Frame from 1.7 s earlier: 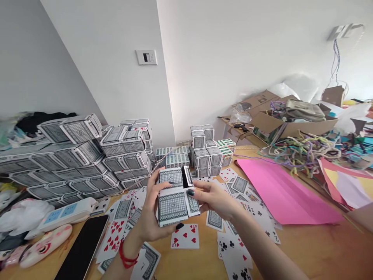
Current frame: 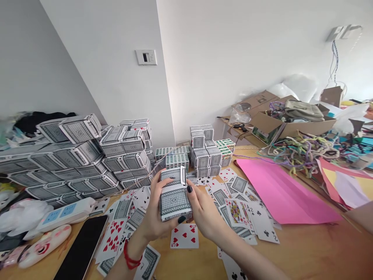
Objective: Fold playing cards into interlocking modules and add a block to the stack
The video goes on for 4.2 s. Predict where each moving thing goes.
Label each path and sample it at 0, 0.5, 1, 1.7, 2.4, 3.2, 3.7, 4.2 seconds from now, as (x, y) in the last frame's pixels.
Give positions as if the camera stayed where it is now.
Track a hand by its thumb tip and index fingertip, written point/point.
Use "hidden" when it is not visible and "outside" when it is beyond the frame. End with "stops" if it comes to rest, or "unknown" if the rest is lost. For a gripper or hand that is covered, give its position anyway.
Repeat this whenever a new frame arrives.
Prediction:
L-shaped block of folded playing cards: (175, 194) (176, 196) (184, 201) (177, 199) (176, 203) stops
left hand: (181, 216)/(173, 182) (185, 219)/(173, 179) (194, 243)/(173, 182) (172, 190)/(169, 178) (169, 188)/(170, 179) (165, 191)/(168, 181) stops
right hand: (189, 188)/(179, 184) (191, 191)/(186, 180) (194, 179)/(183, 183) (187, 196)/(186, 172) (188, 193)/(184, 177) (189, 203)/(183, 179) stops

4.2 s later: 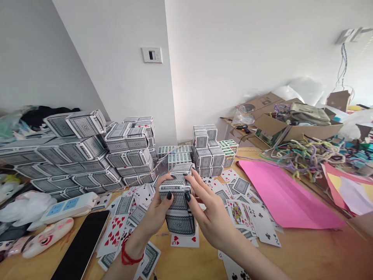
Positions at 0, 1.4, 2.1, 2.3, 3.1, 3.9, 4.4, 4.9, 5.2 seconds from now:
L-shaped block of folded playing cards: (178, 204) (176, 201) (182, 195) (180, 196) (180, 207) (183, 184) (180, 179) (181, 178) (179, 183)
left hand: (169, 191)/(170, 180) (178, 194)/(173, 179) (170, 191)/(169, 172) (170, 195)/(170, 186) (173, 185)/(175, 185) (171, 187)/(169, 172) (171, 184)/(160, 170) (182, 196)/(161, 173) (171, 189)/(166, 176)
right hand: (192, 199)/(185, 177) (175, 215)/(187, 178) (198, 184)/(197, 173) (197, 192)/(193, 182) (196, 182)/(191, 185) (197, 183)/(203, 171) (200, 179)/(203, 169) (202, 179)/(206, 166) (191, 190)/(199, 170)

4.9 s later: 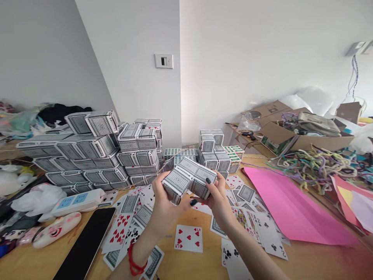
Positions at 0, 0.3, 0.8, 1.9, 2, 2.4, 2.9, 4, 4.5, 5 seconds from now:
L-shaped block of folded playing cards: (188, 180) (186, 185) (188, 195) (191, 198) (193, 196) (186, 195) (188, 191) (183, 215) (182, 210) (183, 210)
left hand: (190, 198)/(170, 174) (179, 190)/(174, 177) (178, 192)/(178, 184) (181, 193)/(184, 184) (175, 189)/(177, 174) (172, 185)/(170, 170) (175, 187)/(176, 172) (165, 183)/(180, 190) (176, 190)/(181, 193) (175, 186)/(181, 191)
right hand: (210, 182)/(213, 170) (198, 193)/(206, 173) (204, 190)/(200, 187) (205, 191)/(196, 188) (207, 185)/(199, 184) (199, 190)/(198, 191) (203, 187)/(198, 192) (201, 190)/(196, 187) (198, 193)/(194, 191) (196, 193)/(195, 191)

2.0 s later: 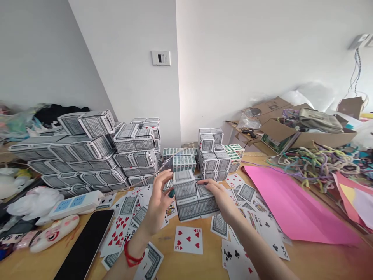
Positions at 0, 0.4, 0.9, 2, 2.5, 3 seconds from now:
L-shaped block of folded playing cards: (192, 198) (185, 197) (187, 193) (181, 217) (181, 212) (182, 211)
left hand: (173, 191)/(175, 175) (170, 186)/(167, 171) (173, 189)/(174, 174) (163, 185)/(178, 192) (174, 191)/(180, 194) (174, 187)/(180, 192)
right hand: (206, 186)/(198, 185) (198, 192)/(197, 192) (203, 188)/(197, 193) (200, 191)/(195, 189) (197, 194)/(193, 192) (195, 194)/(194, 191)

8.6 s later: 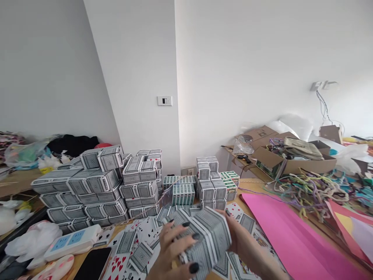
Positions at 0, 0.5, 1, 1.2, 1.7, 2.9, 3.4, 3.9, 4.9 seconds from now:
L-shaped block of folded playing cards: (201, 238) (190, 246) (192, 252) (190, 251) (210, 251) (214, 177) stops
left hand: (198, 278)/(195, 260) (173, 244)/(163, 210) unknown
right hand: (227, 211)/(211, 211) (214, 260)/(206, 237) (212, 245)/(211, 237) (210, 245)/(211, 235) (218, 232)/(219, 221) (227, 176)/(226, 178) (222, 177)/(225, 172) (240, 191)/(242, 188) (231, 242)/(231, 226)

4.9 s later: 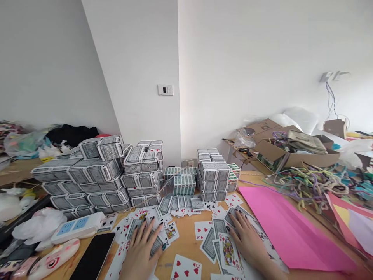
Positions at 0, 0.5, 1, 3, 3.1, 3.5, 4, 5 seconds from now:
spread of loose playing cards: (189, 243) (191, 246) (192, 250) (194, 255) (194, 258) (194, 254) (193, 250) (193, 241)
left hand: (158, 246)/(162, 226) (176, 253)/(177, 234) (148, 226)/(144, 216) outside outside outside/(185, 248) (153, 235)/(152, 218) (184, 210)/(182, 196)
right hand: (230, 230)/(230, 216) (212, 237)/(212, 224) (231, 210)/(235, 198) outside outside outside/(193, 250) (211, 242)/(205, 230) (196, 206)/(200, 199)

